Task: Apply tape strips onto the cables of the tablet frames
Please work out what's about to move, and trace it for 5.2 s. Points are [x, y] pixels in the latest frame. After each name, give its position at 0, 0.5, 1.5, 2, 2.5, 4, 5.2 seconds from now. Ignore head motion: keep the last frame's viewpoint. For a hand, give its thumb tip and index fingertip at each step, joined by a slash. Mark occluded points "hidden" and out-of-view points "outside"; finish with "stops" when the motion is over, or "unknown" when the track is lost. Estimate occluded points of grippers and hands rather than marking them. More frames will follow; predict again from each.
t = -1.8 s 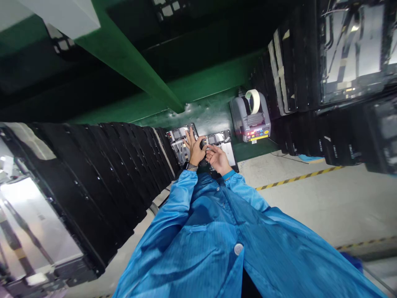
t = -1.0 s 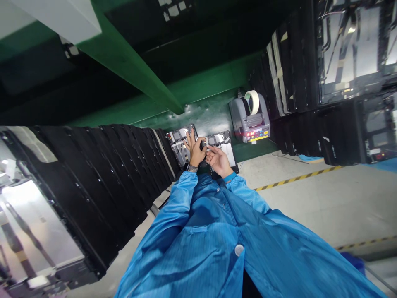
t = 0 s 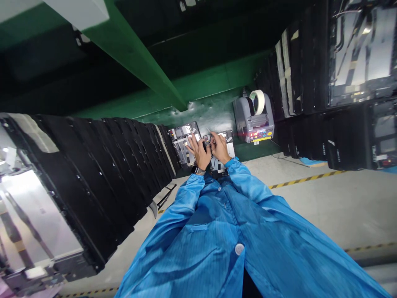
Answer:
right hand: [212, 144]/[208, 132] [212, 147]/[213, 139] [214, 148]/[212, 145] [215, 149]/[212, 144] [215, 148]/[211, 145] [217, 148]/[214, 145] [240, 160]/[240, 153]

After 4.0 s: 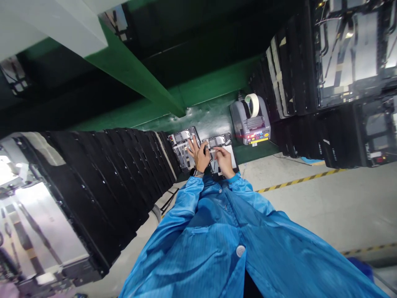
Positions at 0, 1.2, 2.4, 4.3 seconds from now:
tablet frame with silver plate and cables: [220, 154] [220, 157] [223, 160] [190, 154]
left hand: [206, 150]/[208, 144] [211, 145]/[208, 144] [216, 161]/[214, 148] [185, 183]/[188, 179]
right hand: [216, 151]/[212, 148] [239, 162]/[238, 154] [238, 166]/[238, 162] [213, 162]/[214, 160]

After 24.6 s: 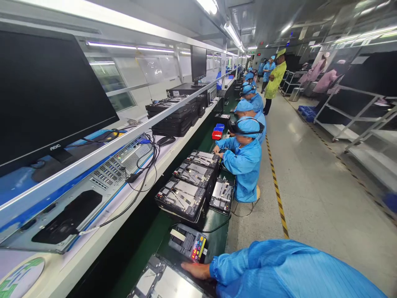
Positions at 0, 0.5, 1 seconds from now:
stack of black tablet frames: [167, 283] outside outside

